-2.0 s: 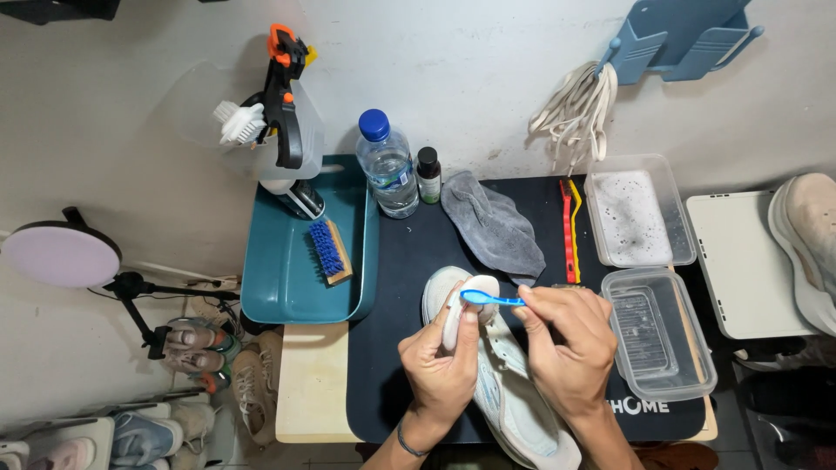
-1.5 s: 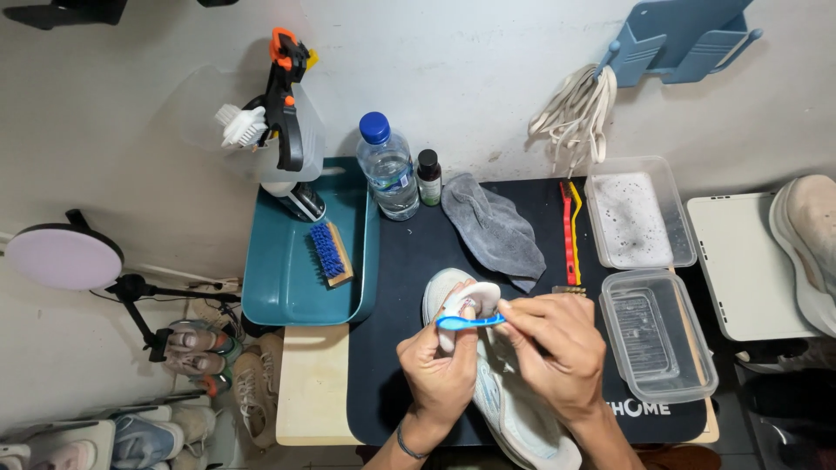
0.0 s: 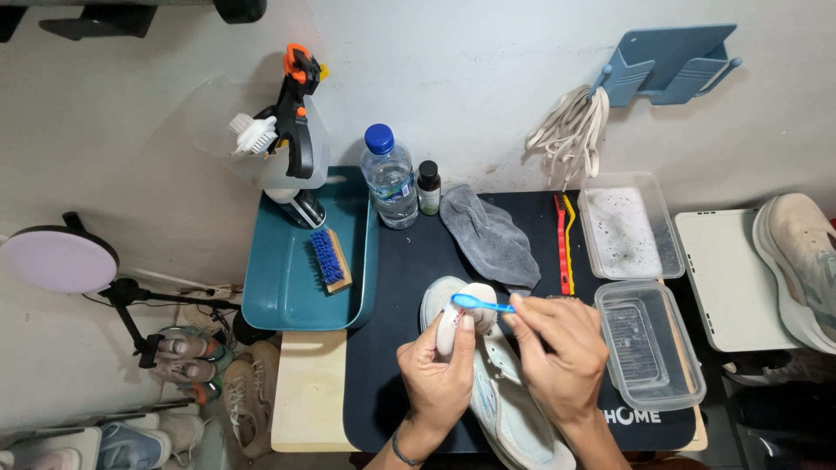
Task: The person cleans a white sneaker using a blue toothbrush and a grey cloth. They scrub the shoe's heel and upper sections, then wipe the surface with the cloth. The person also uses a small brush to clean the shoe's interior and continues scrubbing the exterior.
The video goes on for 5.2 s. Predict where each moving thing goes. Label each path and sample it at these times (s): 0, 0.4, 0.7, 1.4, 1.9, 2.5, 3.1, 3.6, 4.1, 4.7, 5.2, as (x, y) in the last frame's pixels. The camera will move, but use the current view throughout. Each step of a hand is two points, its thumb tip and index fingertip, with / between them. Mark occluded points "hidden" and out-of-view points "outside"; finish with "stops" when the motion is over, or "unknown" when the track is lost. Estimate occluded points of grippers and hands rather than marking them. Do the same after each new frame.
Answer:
blue toothbrush: (503, 308) (500, 311) (492, 329) (514, 308) (509, 312) (524, 286) (529, 279) (529, 278) (516, 287) (520, 288) (521, 294)
left hand: (468, 319)/(478, 318) (467, 320)/(475, 323) (471, 323)/(473, 328) (472, 323)/(480, 313) (478, 332)/(472, 306) (482, 331)/(478, 301) (485, 325)/(484, 305) (481, 322)/(483, 304) (483, 324)/(477, 300) (476, 321)/(479, 307) (472, 320)/(480, 315)
right hand: (508, 315)/(511, 306) (506, 318)/(507, 307) (498, 338)/(497, 327) (522, 316)/(520, 303) (548, 313)/(517, 295) (550, 298)/(514, 279) (548, 291)/(518, 272) (548, 284)/(521, 268) (514, 309)/(501, 282) (539, 294)/(512, 274) (537, 301)/(510, 281)

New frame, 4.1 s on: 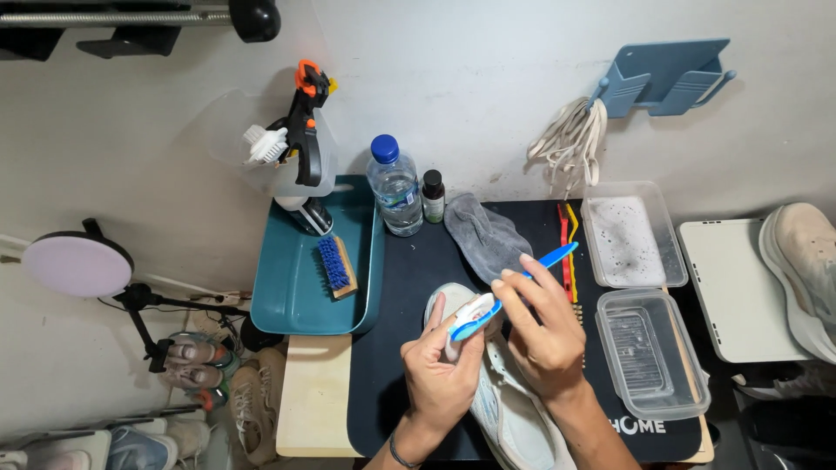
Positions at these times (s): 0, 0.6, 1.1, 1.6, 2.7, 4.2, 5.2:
blue toothbrush: (513, 290) (518, 291) (518, 297) (513, 299) (522, 298) (532, 300) (522, 291)
left hand: (481, 326)/(476, 303) (475, 323)/(478, 310) (471, 322)/(478, 317) (472, 323)/(476, 316) (471, 324)/(477, 317) (471, 327)/(469, 308) (489, 331)/(489, 314)
right hand: (511, 311)/(499, 285) (535, 297)/(510, 277) (533, 304)/(507, 284) (521, 311)/(501, 290) (543, 304)/(518, 287) (540, 299)/(528, 292) (533, 304)/(506, 286)

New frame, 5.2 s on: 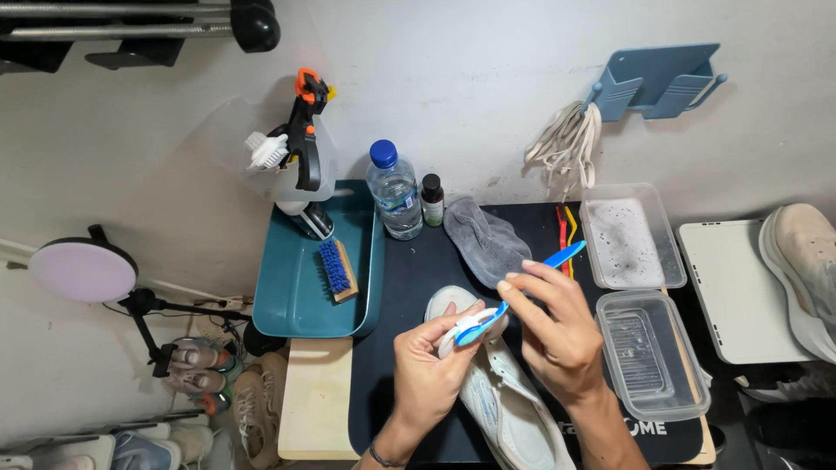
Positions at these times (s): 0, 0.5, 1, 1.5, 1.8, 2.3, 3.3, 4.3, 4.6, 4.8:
blue toothbrush: (519, 291) (511, 297) (524, 294) (545, 285) (537, 289) (531, 291) (510, 334) (500, 325) (479, 342) (480, 341)
left hand: (486, 331)/(487, 314) (483, 330)/(478, 305) (483, 326)/(479, 304) (481, 323)/(480, 307) (480, 323)/(483, 309) (480, 325)/(479, 304) (448, 341)/(454, 316) (452, 343)/(461, 315) (448, 342)/(463, 352) (450, 342)/(470, 335)
right hand: (529, 304)/(503, 286) (515, 317)/(495, 295) (539, 307)/(511, 286) (554, 285)/(538, 273) (542, 289)/(525, 279) (536, 288)/(523, 280) (538, 337)/(511, 319) (511, 337)/(507, 324) (488, 354)/(486, 341) (488, 353)/(486, 339)

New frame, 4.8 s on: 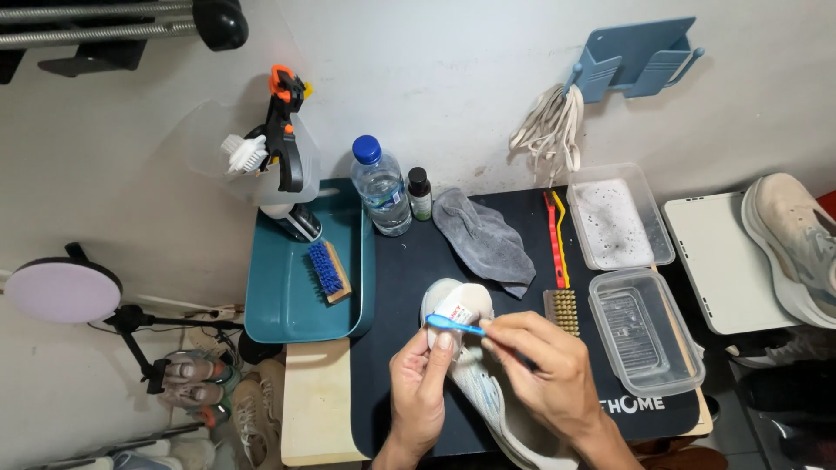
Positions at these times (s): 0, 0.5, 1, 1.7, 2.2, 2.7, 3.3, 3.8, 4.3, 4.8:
blue toothbrush: (478, 332) (491, 318) (494, 318) (482, 337) (506, 310) (499, 320) (508, 309) (494, 327) (489, 339) (551, 263)
left hand: (448, 335)/(468, 327) (443, 336)/(457, 304) (444, 335)/(455, 304) (441, 336)/(447, 302) (442, 337)/(445, 301) (444, 340)/(447, 303) (447, 343)/(447, 303) (446, 346)/(449, 305) (446, 348)/(449, 306) (439, 345)/(440, 303)
right hand: (487, 343)/(484, 330) (497, 330)/(495, 319) (501, 330)/(499, 317) (489, 347)/(486, 334) (512, 322)/(512, 311) (505, 331)/(502, 318) (512, 320)/(510, 310) (498, 339)/(496, 329) (490, 349)/(487, 336) (564, 284)/(553, 257)

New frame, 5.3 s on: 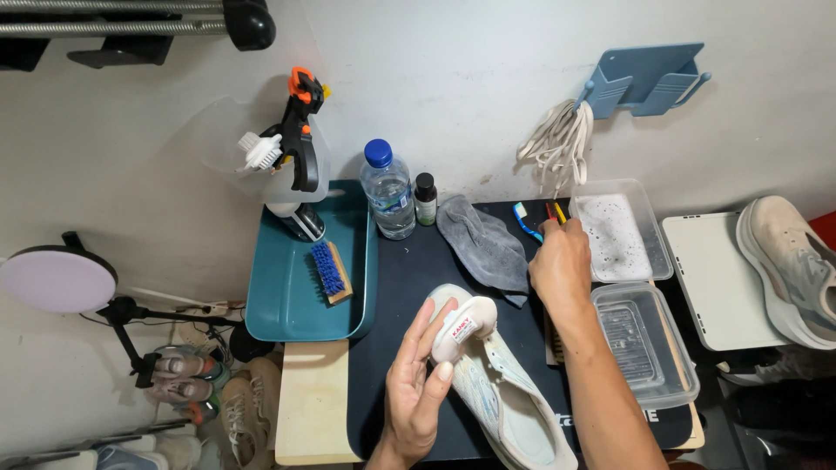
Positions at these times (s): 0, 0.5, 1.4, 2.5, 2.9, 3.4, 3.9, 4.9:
grey cloth: (485, 247) (485, 247) (440, 294) (461, 316) (458, 311) (456, 308) (456, 310) (471, 309)
white sneaker: (498, 383) (496, 380) (492, 403) (503, 399) (502, 397) (500, 394) (501, 396) (506, 406)
left hand: (446, 365)/(432, 303) (411, 348)/(412, 293) (432, 317)/(437, 295) (464, 346)/(455, 318) (442, 320)/(444, 326) (440, 319)/(442, 321) (450, 332)/(451, 318) (463, 372)/(456, 363)
right hand: (554, 252)/(545, 228) (493, 306)/(507, 275) (462, 330)/(442, 334) (472, 312)/(464, 312) (467, 308)/(467, 318) (466, 304)/(464, 318) (475, 305)/(463, 305) (511, 258)/(490, 269)

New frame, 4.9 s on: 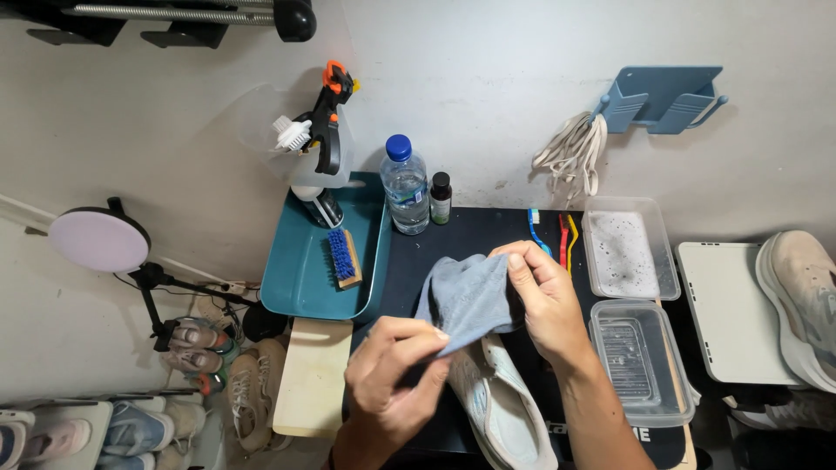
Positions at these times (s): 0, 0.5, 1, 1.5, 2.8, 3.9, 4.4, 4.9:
left hand: (450, 349)/(443, 339) (445, 316)/(424, 269) (443, 304)/(450, 290) (447, 307)/(455, 303) (454, 304)/(454, 316) (467, 298)/(465, 306) (464, 300)/(463, 304) (461, 276)/(470, 278)
right hand: (511, 255)/(491, 265) (516, 272)/(494, 257) (468, 299)/(465, 306) (469, 299)/(464, 303) (466, 306)/(466, 301) (476, 295)/(475, 299) (480, 295)/(482, 301) (486, 293)/(481, 271)

